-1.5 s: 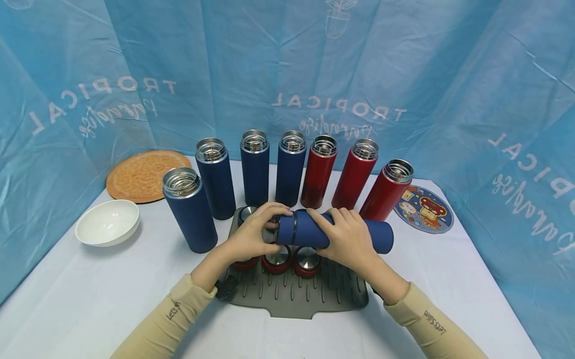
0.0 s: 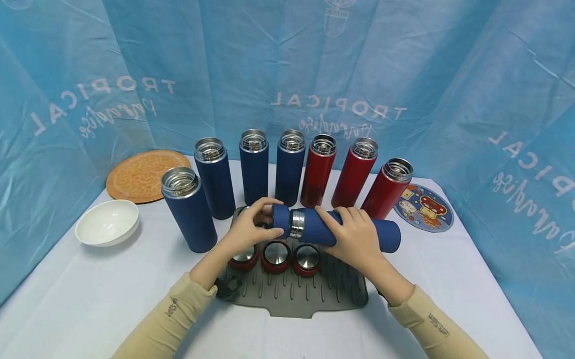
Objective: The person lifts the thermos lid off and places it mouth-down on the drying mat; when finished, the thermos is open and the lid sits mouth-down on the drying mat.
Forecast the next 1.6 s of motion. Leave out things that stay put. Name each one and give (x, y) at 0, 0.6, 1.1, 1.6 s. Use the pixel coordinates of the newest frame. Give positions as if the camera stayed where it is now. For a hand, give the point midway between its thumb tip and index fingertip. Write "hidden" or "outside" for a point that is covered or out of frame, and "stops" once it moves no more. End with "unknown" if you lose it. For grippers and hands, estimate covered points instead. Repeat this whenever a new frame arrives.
dark blue thermos bottle: (347, 230) (389, 223) (403, 231) hidden
left hand: (277, 217) (272, 215) (286, 225) unknown
right hand: (314, 227) (378, 212) (396, 219) unknown

